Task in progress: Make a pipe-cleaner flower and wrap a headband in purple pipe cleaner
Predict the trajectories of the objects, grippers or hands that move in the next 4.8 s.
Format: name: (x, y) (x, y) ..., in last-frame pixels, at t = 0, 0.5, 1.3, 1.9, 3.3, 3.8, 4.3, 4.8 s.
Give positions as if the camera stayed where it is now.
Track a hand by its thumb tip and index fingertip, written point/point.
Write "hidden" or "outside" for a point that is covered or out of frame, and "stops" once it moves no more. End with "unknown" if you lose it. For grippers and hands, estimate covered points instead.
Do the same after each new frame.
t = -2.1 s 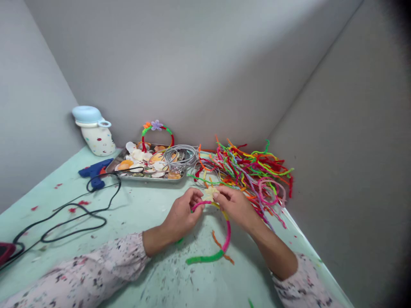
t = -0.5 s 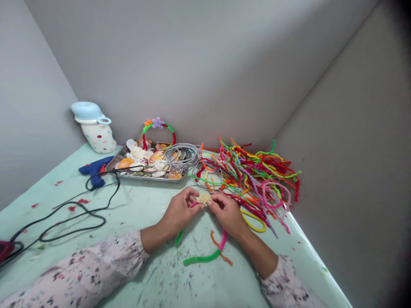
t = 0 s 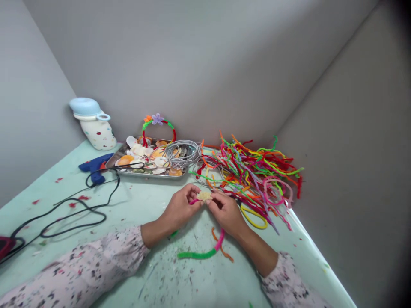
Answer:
left hand: (202, 202)/(201, 195) (202, 198)/(202, 198) (203, 201)/(206, 199) (203, 201)/(206, 200) (201, 198)/(203, 201) stops
right hand: (210, 200)/(206, 204) (213, 198)/(211, 202) (212, 199)/(212, 205) (213, 197)/(212, 206) (207, 201)/(205, 201) (210, 195)/(210, 195) (210, 198)/(209, 201) (208, 200)/(208, 204)

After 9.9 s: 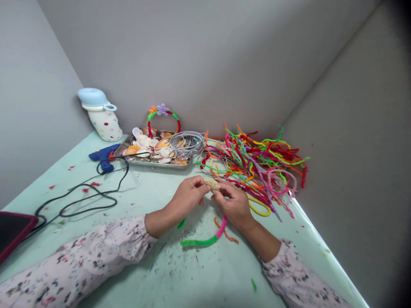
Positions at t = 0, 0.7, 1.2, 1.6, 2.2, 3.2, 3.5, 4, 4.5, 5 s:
green, pink and yellow pipe-cleaner headband with pale yellow flower: (223, 225) (223, 230) (224, 226) (223, 225) (223, 225) (237, 228) (241, 232) (233, 223) stops
left hand: (209, 188)/(206, 193) (207, 192)/(205, 195) (206, 189)/(207, 194) (207, 193)/(207, 196) (206, 193)/(207, 197) (211, 199)/(207, 201) (210, 201)/(208, 202) (213, 194)/(211, 188) (213, 193)/(208, 193) (214, 191)/(209, 194)
right hand: (215, 191)/(211, 190) (214, 194)/(209, 195) (213, 192)/(211, 195) (212, 193)/(208, 196) (211, 193)/(207, 194) (216, 193)/(210, 195) (215, 195)/(212, 199) (215, 191)/(213, 190) (213, 194)/(214, 193) (216, 193)/(217, 195)

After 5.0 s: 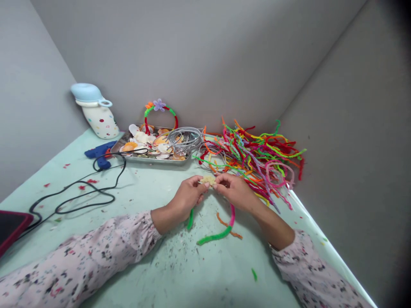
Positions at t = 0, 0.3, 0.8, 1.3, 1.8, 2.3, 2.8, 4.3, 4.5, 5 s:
left hand: (213, 184)/(208, 187) (213, 185)/(208, 190) (215, 190)/(210, 195) (215, 189)/(209, 194) (216, 191)/(212, 194) (213, 189)/(210, 190) (211, 188)/(207, 192) (208, 180)/(207, 185) stops
right hand: (216, 185)/(216, 188) (217, 187)/(217, 190) (219, 191)/(221, 195) (219, 189)/(219, 194) (219, 188)/(215, 182) (216, 191)/(215, 192) (214, 189)/(212, 192) (210, 186)/(209, 188) (211, 186)/(214, 192) (211, 186)/(214, 192)

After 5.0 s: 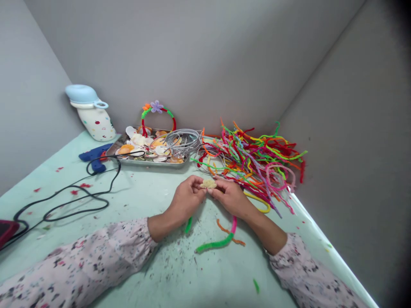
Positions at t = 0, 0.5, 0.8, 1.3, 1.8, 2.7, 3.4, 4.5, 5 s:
green, pink and yellow pipe-cleaner headband with pale yellow flower: (234, 224) (232, 223) (231, 224) (232, 227) (231, 227) (232, 218) (229, 219) stops
left hand: (208, 191)/(206, 185) (207, 185)/(205, 184) (207, 182)/(208, 181) (211, 187)/(212, 185) (211, 185)/(211, 184) (212, 186)/(209, 182) (208, 184)/(208, 187) (212, 186)/(211, 191) (208, 183)/(206, 187)
right hand: (210, 189)/(213, 196) (210, 187)/(209, 190) (208, 189)/(212, 197) (209, 190)/(210, 198) (208, 189)/(208, 196) (214, 184)/(213, 188) (213, 186)/(209, 185) (216, 182)/(211, 182) (213, 186)/(210, 186)

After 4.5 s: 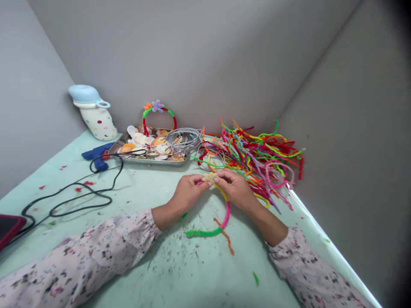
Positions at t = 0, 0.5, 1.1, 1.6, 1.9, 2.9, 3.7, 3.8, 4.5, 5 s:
green, pink and yellow pipe-cleaner headband with pale yellow flower: (228, 210) (229, 211) (228, 212) (228, 214) (228, 213) (231, 218) (231, 219) (230, 218) (232, 218) (232, 212)
right hand: (216, 178)/(211, 179) (213, 182)/(210, 183) (212, 183)/(209, 185) (213, 182)/(210, 185) (213, 182)/(210, 183) (212, 182)/(209, 184) (211, 184)/(209, 188) (211, 184)/(209, 187) (211, 181)/(211, 188) (217, 174)/(211, 179)

